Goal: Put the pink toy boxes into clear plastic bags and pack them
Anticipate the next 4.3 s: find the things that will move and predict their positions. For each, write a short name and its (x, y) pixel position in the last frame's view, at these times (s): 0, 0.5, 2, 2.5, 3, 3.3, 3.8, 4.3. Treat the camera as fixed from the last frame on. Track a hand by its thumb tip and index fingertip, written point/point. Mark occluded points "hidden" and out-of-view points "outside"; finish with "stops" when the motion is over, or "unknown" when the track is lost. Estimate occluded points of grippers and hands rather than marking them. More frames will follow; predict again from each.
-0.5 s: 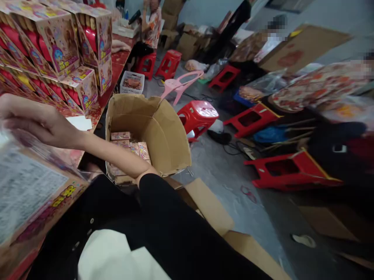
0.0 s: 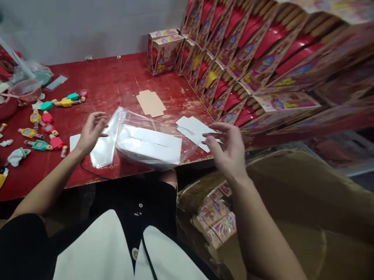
pink toy box: (149, 148) (149, 148) (149, 148) (149, 148) (149, 143) (149, 142) (152, 140) (157, 141)
clear plastic bag: (153, 142) (148, 135) (140, 141) (149, 144) (154, 139) (149, 137) (154, 133) (162, 132)
left hand: (114, 123)/(109, 115) (113, 122)/(111, 122) (105, 120)/(84, 100) (128, 174)/(132, 171) (152, 157)/(155, 147) (148, 158)/(156, 149) (154, 153)/(158, 145) (151, 145)/(155, 135)
right hand: (200, 143)/(206, 131) (190, 113)/(201, 90) unknown

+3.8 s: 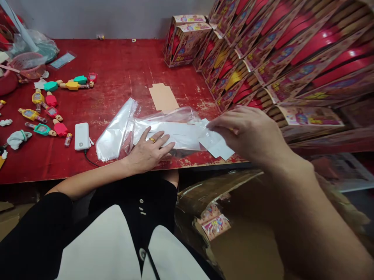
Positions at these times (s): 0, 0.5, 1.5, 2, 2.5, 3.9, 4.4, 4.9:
pink toy box: (167, 138) (174, 140) (176, 141) (176, 142) (171, 140) (170, 140) (170, 140) (171, 137)
clear plastic bag: (169, 131) (180, 131) (182, 139) (186, 138) (181, 130) (171, 141) (172, 138) (171, 136)
left hand: (167, 153)/(173, 144) (166, 144)/(171, 133) (149, 106)/(156, 119) (151, 87)/(153, 108) (179, 155)/(179, 148) (125, 137)/(127, 135) (119, 127)/(114, 111) unknown
right hand: (213, 130)/(207, 130) (250, 122)/(250, 125) (230, 151)/(237, 148) (254, 145)/(264, 148) unknown

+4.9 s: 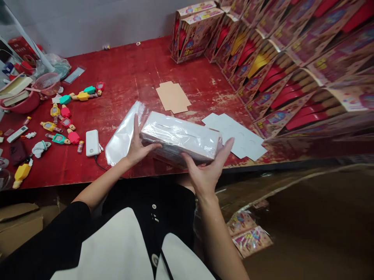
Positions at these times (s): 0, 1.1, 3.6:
pink toy box: (180, 139) (177, 143) outside
clear plastic bag: (180, 138) (177, 141) outside
right hand: (185, 156)/(232, 139) (189, 149)/(222, 127) outside

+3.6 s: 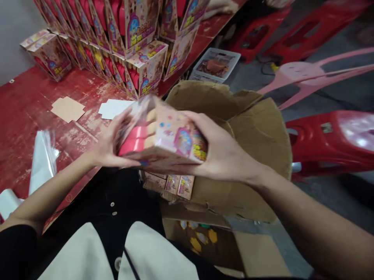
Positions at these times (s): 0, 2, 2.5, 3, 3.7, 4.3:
pink toy box: (161, 136) hidden (203, 132) (185, 160) (179, 160) (176, 160)
clear plastic bag: (159, 132) hidden (203, 132) (185, 160) (179, 160) (176, 160)
left hand: (132, 146)/(126, 109) (150, 130)/(148, 125) (149, 130)/(146, 125) (149, 130)/(146, 125) (152, 128)/(148, 124) (155, 128)/(149, 125)

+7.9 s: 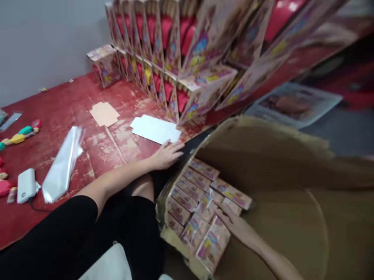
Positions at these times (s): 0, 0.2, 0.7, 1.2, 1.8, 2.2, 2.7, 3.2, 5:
pink toy box: (202, 93) (202, 93) (201, 98) (155, 123) (116, 139) (107, 143) (113, 139) stops
clear plastic bag: hidden hidden hidden hidden (63, 171) (59, 173) (60, 177) (62, 186) (41, 176)
white die-cut card: (155, 130) (155, 130) (155, 130) (118, 153) (83, 153) stops
left hand: (178, 161)/(183, 157) (149, 182)/(153, 176) (106, 155)/(108, 148) (124, 166)/(122, 152) (50, 162)/(55, 162) (51, 158)/(56, 160) unknown
right hand: (212, 207)/(212, 208) (239, 217)/(240, 204) (183, 95)/(196, 83) (130, 131)/(142, 116) (84, 161)/(81, 147) (62, 176)/(56, 165) (84, 192)/(85, 179) (64, 188)/(81, 173) (72, 177)/(86, 162)

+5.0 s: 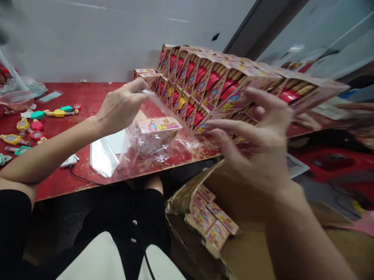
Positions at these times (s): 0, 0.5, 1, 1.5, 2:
pink toy box: (157, 135) (157, 135) (157, 135) (157, 135) (160, 147)
clear plastic bag: (157, 132) (155, 113) (155, 104) (157, 135) (160, 138)

